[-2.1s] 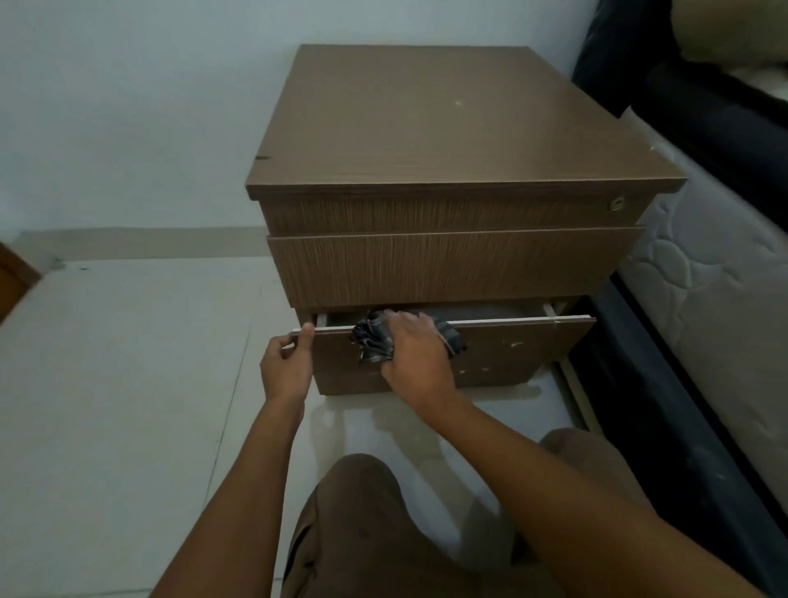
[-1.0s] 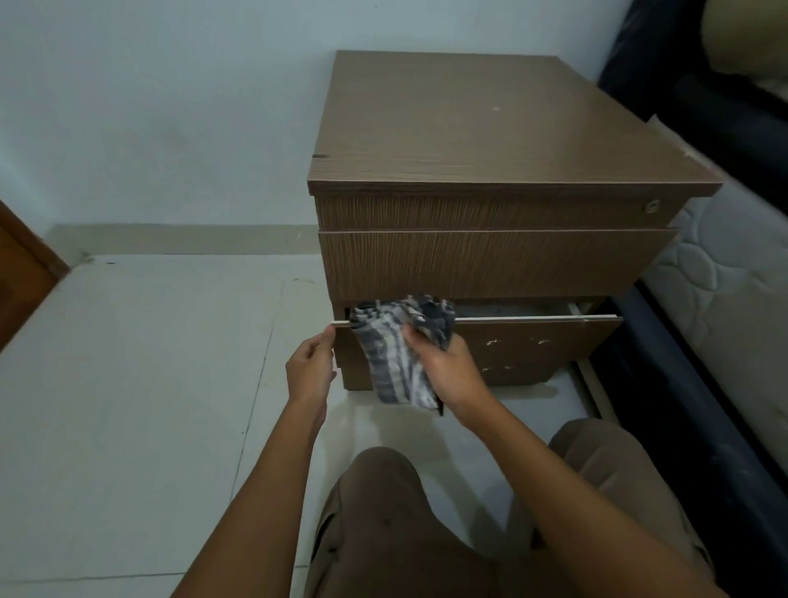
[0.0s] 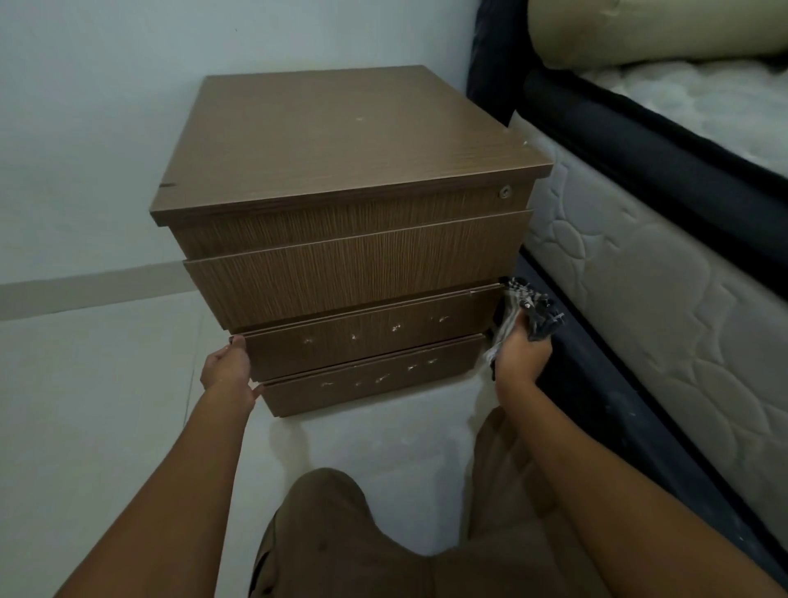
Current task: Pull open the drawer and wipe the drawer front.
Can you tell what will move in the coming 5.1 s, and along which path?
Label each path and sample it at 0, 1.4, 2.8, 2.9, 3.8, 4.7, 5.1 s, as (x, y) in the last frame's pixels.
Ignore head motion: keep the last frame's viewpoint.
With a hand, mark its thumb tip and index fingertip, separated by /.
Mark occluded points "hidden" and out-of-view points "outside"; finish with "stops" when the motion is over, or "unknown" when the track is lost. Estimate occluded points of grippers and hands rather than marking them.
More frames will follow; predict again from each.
gray plaid rag: (523, 314) (444, 324) (252, 417) (275, 422) (469, 348) (467, 363) (453, 363)
brown wooden drawer: (376, 376) (376, 376) (376, 376) (376, 376) (376, 379) (379, 390) (381, 399)
left hand: (239, 336)/(237, 345) (236, 338)/(235, 349) (240, 334)/(234, 345) (240, 333)/(238, 345) (280, 373)/(262, 382) (277, 384)/(258, 393) (275, 397)/(261, 408)
right hand: (518, 312)/(522, 311) (431, 315)/(434, 321) (256, 419)/(258, 413) (283, 414)/(290, 407) (457, 337)/(465, 336) (455, 366)/(462, 367) (466, 382)/(461, 349)

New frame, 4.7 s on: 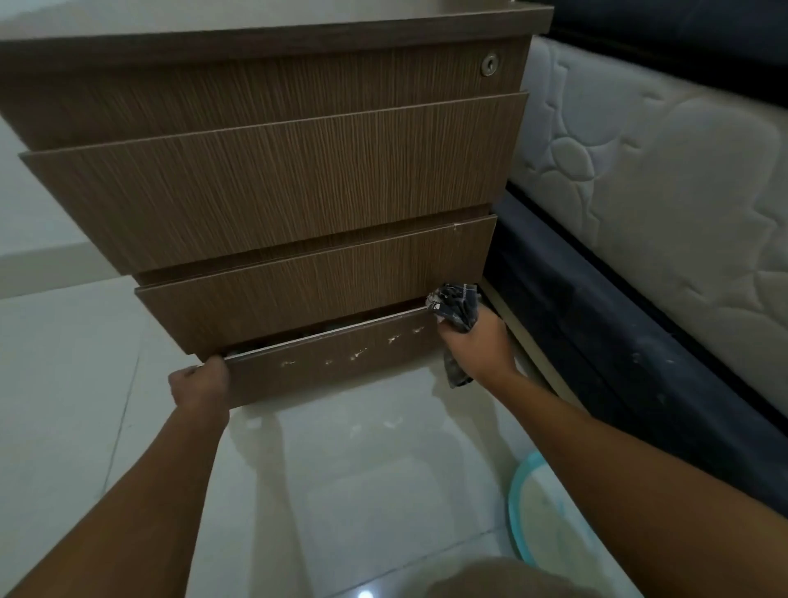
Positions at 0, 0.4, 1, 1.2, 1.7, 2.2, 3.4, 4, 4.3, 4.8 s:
gray plaid rag: (454, 314) (438, 319) (353, 352) (306, 365) (200, 394) (149, 398) (403, 364) (469, 321) (448, 317) (348, 351)
left hand: (220, 357)/(199, 370) (217, 372)/(204, 389) (215, 374)/(203, 387) (214, 374)/(206, 387) (155, 385)/(205, 390) (132, 398)/(197, 388) (200, 361)/(204, 368) (204, 358)/(206, 365) (206, 360)/(212, 366) (208, 361)/(212, 368)
right hand: (440, 319)/(448, 321) (454, 340)/(447, 301) (374, 368)/(364, 342) (327, 377)/(319, 351) (224, 402)/(217, 373) (179, 403)/(171, 382) (393, 376)/(405, 357) (454, 332)/(471, 319) (423, 331)/(442, 318) (319, 360)/(360, 351)

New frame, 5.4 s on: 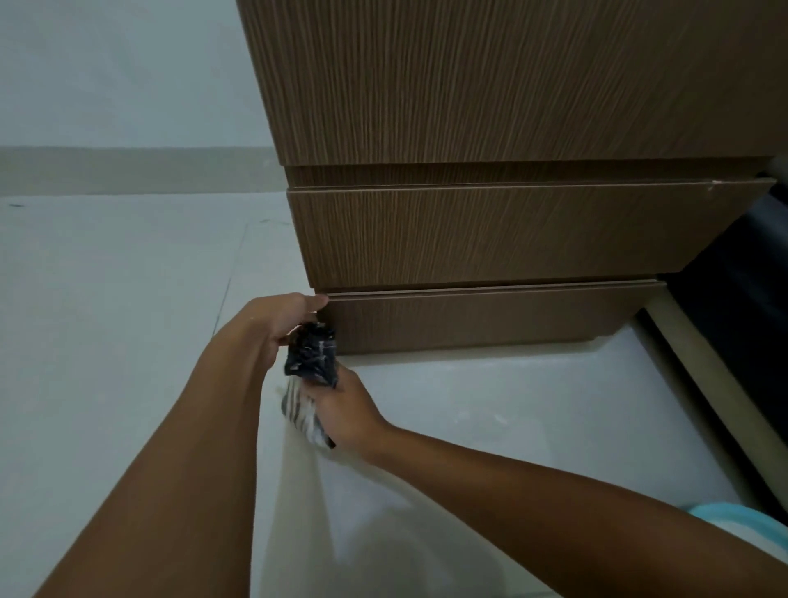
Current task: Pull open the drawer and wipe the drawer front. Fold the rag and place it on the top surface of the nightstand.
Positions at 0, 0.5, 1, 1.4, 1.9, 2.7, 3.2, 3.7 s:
gray plaid rag: (310, 370) (338, 378) (301, 361) (351, 340) (318, 47) outside outside outside
left hand: (326, 297)/(320, 311) (325, 294)/(316, 304) (284, 300)/(295, 321) (303, 314)/(322, 325) outside outside outside outside
right hand: (310, 383)/(300, 384) (341, 354)/(346, 365) (303, 341)/(298, 336) (365, 310)/(357, 296) outside outside outside outside

